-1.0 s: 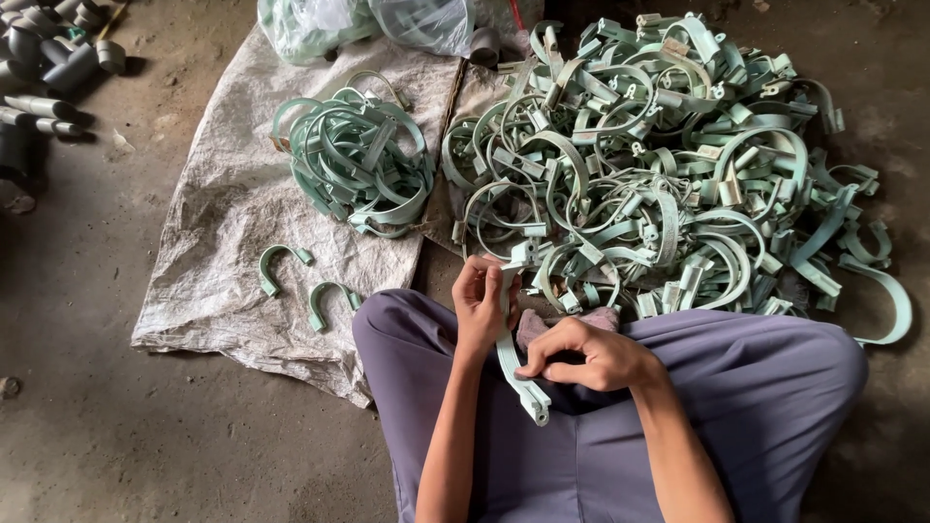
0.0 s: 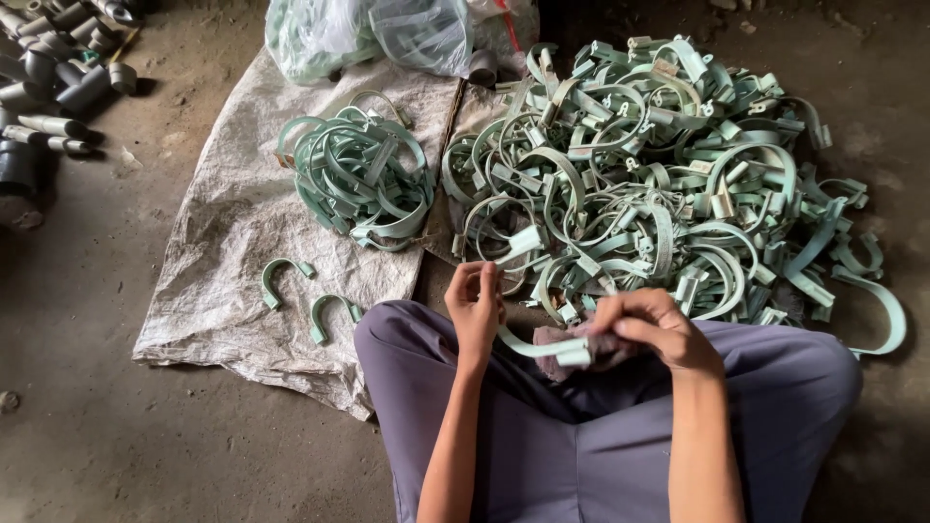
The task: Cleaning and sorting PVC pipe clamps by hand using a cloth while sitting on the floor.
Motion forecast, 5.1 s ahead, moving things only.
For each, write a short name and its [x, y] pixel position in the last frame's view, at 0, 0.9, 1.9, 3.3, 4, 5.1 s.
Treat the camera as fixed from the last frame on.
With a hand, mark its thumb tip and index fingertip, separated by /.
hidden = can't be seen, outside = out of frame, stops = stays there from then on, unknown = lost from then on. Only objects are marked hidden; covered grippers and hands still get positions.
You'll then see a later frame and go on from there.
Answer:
pale green PVC pipe clamp: [511, 334] [561, 280] [556, 250] [603, 234] [606, 233] [511, 248]
left hand: [487, 265]/[499, 269] [536, 310]/[552, 308] [545, 300]/[559, 276] [565, 312]/[573, 284] [541, 311]/[570, 291] [524, 287]/[547, 282]
right hand: [618, 325]/[595, 334] [549, 300]/[557, 311] [563, 288]/[552, 284] [576, 295]/[570, 284] [598, 275]/[591, 283] [541, 304]/[536, 310]

